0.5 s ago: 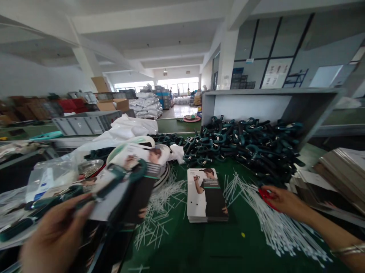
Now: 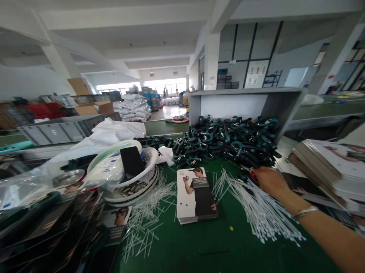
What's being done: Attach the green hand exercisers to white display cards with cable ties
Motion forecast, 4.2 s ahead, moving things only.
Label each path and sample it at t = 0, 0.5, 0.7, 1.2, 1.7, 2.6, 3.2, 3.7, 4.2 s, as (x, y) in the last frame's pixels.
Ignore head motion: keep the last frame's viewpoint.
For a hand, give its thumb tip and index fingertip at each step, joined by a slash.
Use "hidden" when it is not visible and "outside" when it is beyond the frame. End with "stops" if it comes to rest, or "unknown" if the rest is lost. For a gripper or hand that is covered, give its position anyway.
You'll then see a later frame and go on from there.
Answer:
red-handled scissors: (253, 175) (262, 178) stops
white printed display card: (196, 193) (195, 192) (194, 192) (202, 202) (209, 202) (209, 203) (214, 210) (192, 204) (177, 201)
white cable tie: hidden hidden hidden (219, 183) (223, 202) (205, 200) hidden hidden (184, 197)
right hand: (260, 175)/(255, 176) (228, 193)/(226, 198) (237, 190)/(230, 192) (217, 186)/(214, 187) (220, 203)/(217, 202) (211, 207)/(205, 206) unknown

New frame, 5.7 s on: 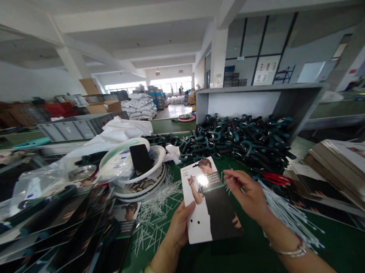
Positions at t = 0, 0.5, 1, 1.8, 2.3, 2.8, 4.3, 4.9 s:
white printed display card: (208, 201) (211, 204) (197, 195) (204, 198) (203, 196) (202, 193) (203, 190) (210, 184)
white cable tie: (222, 177) (209, 178) hidden hidden hidden hidden hidden hidden
white cable tie: hidden hidden hidden (243, 169) (236, 166) (213, 186) (195, 197) (203, 190)
left hand: (195, 202)/(198, 193) (200, 204)/(198, 192) (191, 196)/(186, 183) (194, 205)/(190, 191) (195, 200)/(192, 196) (198, 205)/(190, 192) (195, 197)/(190, 194) (200, 187)/(201, 187)
right hand: (223, 181)/(219, 173) (212, 178)/(210, 178) unknown

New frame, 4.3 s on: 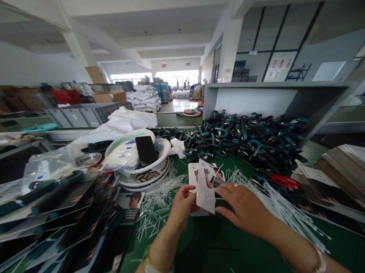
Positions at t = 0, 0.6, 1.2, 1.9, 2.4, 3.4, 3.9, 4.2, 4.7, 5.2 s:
white printed display card: (209, 187) (218, 181) (234, 185) (221, 185) (213, 186) (203, 181) (207, 184) (207, 189) (205, 191) (209, 192)
green hand exerciser: hidden hidden hidden hidden hidden hidden (217, 144) (212, 157) (203, 179) (204, 180)
white cable tie: (201, 193) (213, 187) (229, 184) (220, 184) (199, 191) (198, 194) (203, 195) (206, 198) (200, 198) (207, 200)
left hand: (201, 193)/(195, 189) (209, 183)/(209, 183) (232, 180)/(230, 186) (220, 176)/(215, 176) (200, 192)/(202, 193) (188, 184)/(189, 186) (197, 193)/(195, 184) (200, 200)/(200, 188) (191, 187)/(188, 179) (191, 182)/(194, 182)
right hand: (215, 211)/(212, 196) (226, 197)/(222, 185) (239, 191)/(235, 184) (230, 199)/(225, 187) (215, 209)/(205, 199) (207, 153)/(203, 151) (217, 139)/(218, 137) (201, 160)/(200, 161) (200, 163)/(204, 166) (222, 199)/(212, 193)

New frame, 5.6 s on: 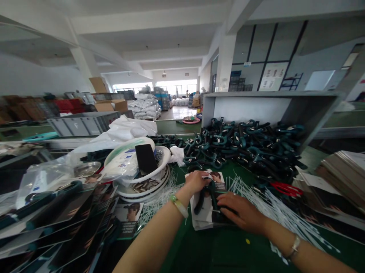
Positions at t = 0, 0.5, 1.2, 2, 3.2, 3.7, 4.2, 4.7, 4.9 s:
white cable tie: (213, 211) (213, 211) (213, 211) (213, 211) hidden hidden hidden (204, 209) (200, 208)
left hand: (210, 179)/(210, 175) (210, 183)/(212, 182) (209, 187)/(211, 188) (208, 189)/(211, 190) (209, 187)/(210, 188) (209, 190)/(207, 186) (212, 190)/(211, 187) (194, 203)/(193, 202) (195, 202)/(196, 202)
right hand: (222, 209)/(216, 205) (209, 191)/(209, 195) (211, 193)/(211, 196) (211, 194)/(211, 199) (208, 189)/(206, 187) (213, 198)/(210, 201) (214, 199)/(215, 205) (221, 219)/(219, 223) (210, 222)/(206, 224)

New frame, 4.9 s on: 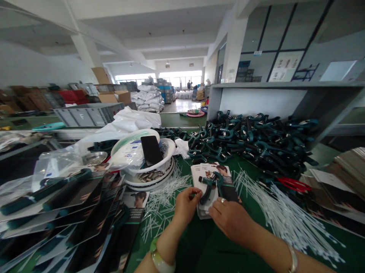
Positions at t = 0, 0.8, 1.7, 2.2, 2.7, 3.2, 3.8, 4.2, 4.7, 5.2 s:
white printed display card: (218, 190) (218, 190) (218, 190) (218, 190) (218, 190) (218, 190) (217, 189) (223, 191) (233, 193) (234, 193)
green hand exerciser: (213, 185) (213, 185) (213, 185) (213, 185) (213, 185) (211, 181) (214, 182) (221, 188) (228, 190) (225, 189)
white cable tie: (207, 199) (208, 190) (209, 189) (208, 190) (207, 190) (208, 190) (214, 190) (219, 196) (218, 204) (220, 201)
left hand: (201, 193)/(202, 193) (204, 191)/(209, 190) (204, 191)/(208, 190) (204, 192)/(209, 191) (205, 191)/(208, 193) (209, 197)/(210, 191) (213, 191)/(215, 191) (212, 198)/(213, 194) (212, 195)/(208, 197) (213, 194)/(206, 196)
right hand: (216, 212)/(213, 214) (212, 191)/(209, 192) (212, 190)/(210, 190) (211, 190)/(209, 191) (211, 191)/(208, 190) (211, 188)/(210, 192) (216, 188)/(216, 191) (231, 193)/(229, 194) (224, 211)/(222, 216) (225, 202)/(223, 208)

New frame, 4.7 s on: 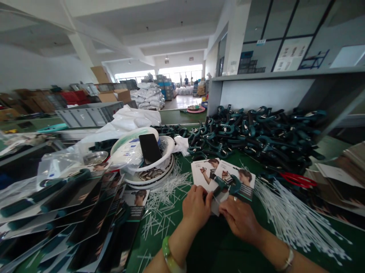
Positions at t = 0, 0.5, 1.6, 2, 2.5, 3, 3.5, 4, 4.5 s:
red-handled scissors: (298, 180) (298, 180) (288, 177) (295, 182) (252, 196) (244, 196) (241, 195) (241, 205) (235, 196)
left hand: (212, 193)/(207, 195) (212, 192)/(206, 193) (212, 195)/(209, 194) (224, 193)/(223, 193) (221, 190)/(221, 194) (224, 189)/(225, 193) (224, 188)/(225, 192) (212, 194)/(208, 194) (214, 195)/(211, 196)
right hand: (224, 209)/(222, 214) (225, 200)/(223, 206) (290, 173)/(290, 174) (299, 181)/(294, 181) (261, 204)/(245, 193) (254, 197)/(242, 189) (247, 196)/(239, 192) (242, 217)/(238, 203) (240, 213)/(229, 198)

